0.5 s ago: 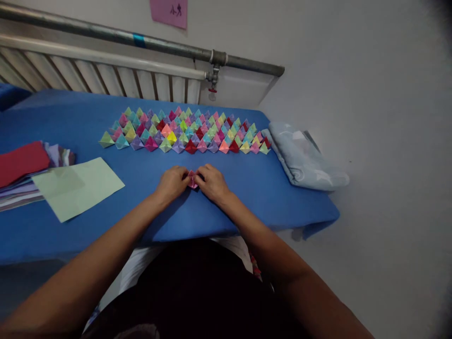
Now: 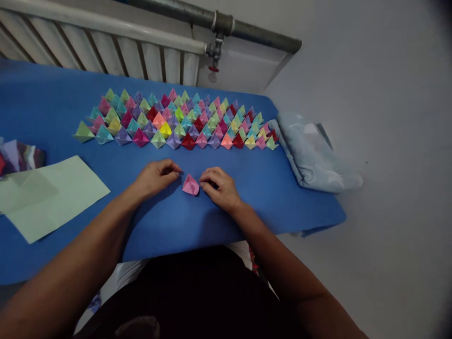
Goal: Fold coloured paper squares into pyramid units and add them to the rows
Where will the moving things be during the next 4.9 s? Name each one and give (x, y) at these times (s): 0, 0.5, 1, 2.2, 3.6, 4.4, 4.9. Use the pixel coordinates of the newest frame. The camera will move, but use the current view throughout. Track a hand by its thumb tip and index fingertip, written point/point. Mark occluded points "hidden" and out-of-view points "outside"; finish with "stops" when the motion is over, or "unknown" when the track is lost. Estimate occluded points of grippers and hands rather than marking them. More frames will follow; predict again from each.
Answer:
left hand: (180, 174)/(181, 173) (184, 182)/(183, 184) (175, 186)/(183, 184) (177, 191)/(185, 189) (164, 171)/(170, 166) stops
right hand: (202, 182)/(198, 184) (200, 184)/(188, 184) (206, 186)/(193, 186) (207, 187)/(194, 189) (187, 182)/(193, 187) (195, 185)/(198, 187) (196, 187)/(197, 186)

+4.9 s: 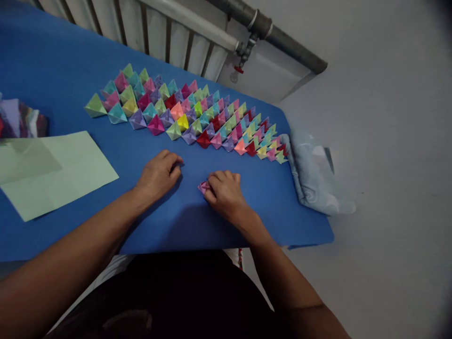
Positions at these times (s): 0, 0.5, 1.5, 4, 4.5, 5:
pink folded paper unit: (204, 187) (202, 187) (206, 189) (266, 112) (269, 109) (269, 109)
right hand: (206, 187)/(206, 186) (203, 186)/(201, 187) (220, 194)/(212, 194) (270, 111)/(265, 115) (291, 107)/(283, 105) (254, 188)/(250, 184)

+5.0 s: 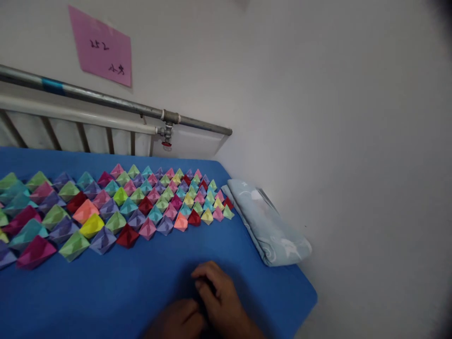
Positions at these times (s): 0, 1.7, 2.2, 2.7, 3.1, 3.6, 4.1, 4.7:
right hand: (200, 283)/(191, 282) outside/(142, 338) outside outside outside outside outside/(138, 333) outside

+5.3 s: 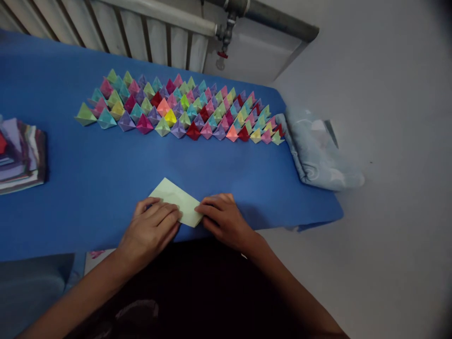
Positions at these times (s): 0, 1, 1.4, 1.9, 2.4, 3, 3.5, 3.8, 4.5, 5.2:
light green paper sheet: (177, 201) (174, 197) (174, 197) (175, 198) (190, 213) (193, 217) (194, 212) (195, 211) (191, 204) (190, 205)
left hand: (178, 218)/(183, 214) (178, 210)/(175, 214) (176, 209)/(173, 207) (181, 221)/(182, 213) (174, 223)/(179, 220) (182, 218)/(189, 217) (191, 229)/(192, 219) (189, 225)/(192, 221) (192, 219)/(190, 220) (186, 215)/(187, 213)
right hand: (202, 217)/(194, 211) (201, 205)/(203, 209) (204, 205)/(204, 207) (204, 210)/(202, 214) (203, 215)/(203, 192) (188, 201)/(178, 191) (211, 211)/(203, 201) (219, 207)/(211, 206) (214, 210)/(213, 214) (215, 209)/(216, 212)

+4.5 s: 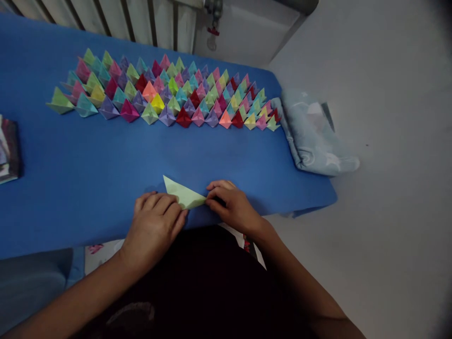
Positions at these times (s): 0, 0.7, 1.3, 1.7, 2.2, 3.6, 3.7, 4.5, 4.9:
light green paper sheet: (183, 194) (183, 195) (181, 197) (184, 186) (172, 199) (187, 242) (188, 242) (188, 243) (181, 249)
left hand: (184, 209)/(182, 210) (178, 206)/(180, 204) (171, 211)/(178, 205) (170, 198)/(166, 187) (161, 203)/(158, 206) (171, 244)/(166, 239) (172, 246)/(167, 239) (178, 219)/(178, 226) (181, 223)/(174, 234)
right hand: (208, 200)/(206, 203) (208, 198)/(210, 201) (197, 200)/(190, 192) (190, 200)/(197, 201) (185, 214)/(190, 208) (197, 234)/(195, 205) (196, 234)/(194, 201) (193, 226)/(182, 223) (190, 231)/(169, 229)

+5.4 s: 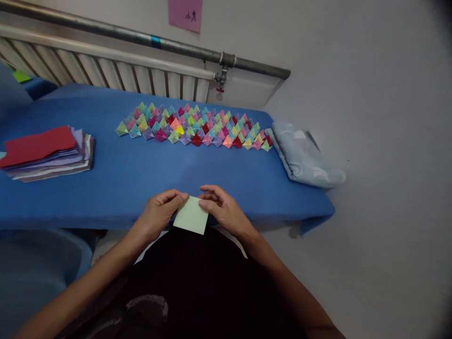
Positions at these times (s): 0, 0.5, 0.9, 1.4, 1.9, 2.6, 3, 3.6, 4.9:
light green paper sheet: (191, 216) (191, 207) (195, 189) (194, 178) stops
left hand: (192, 194)/(187, 202) (192, 188)/(184, 196) (195, 183)/(193, 174) (189, 174)/(195, 167) (188, 183)/(193, 179) (190, 180)/(191, 179) (188, 175)/(189, 177) (186, 173)/(183, 177) (187, 180)/(189, 179)
right hand: (203, 201)/(202, 190) (199, 206)/(199, 191) (202, 191)/(200, 190) (199, 180)/(194, 181) (206, 183)/(195, 179) (203, 180)/(198, 179) (203, 178)/(200, 179) (203, 174)/(205, 177) (196, 183)/(192, 180)

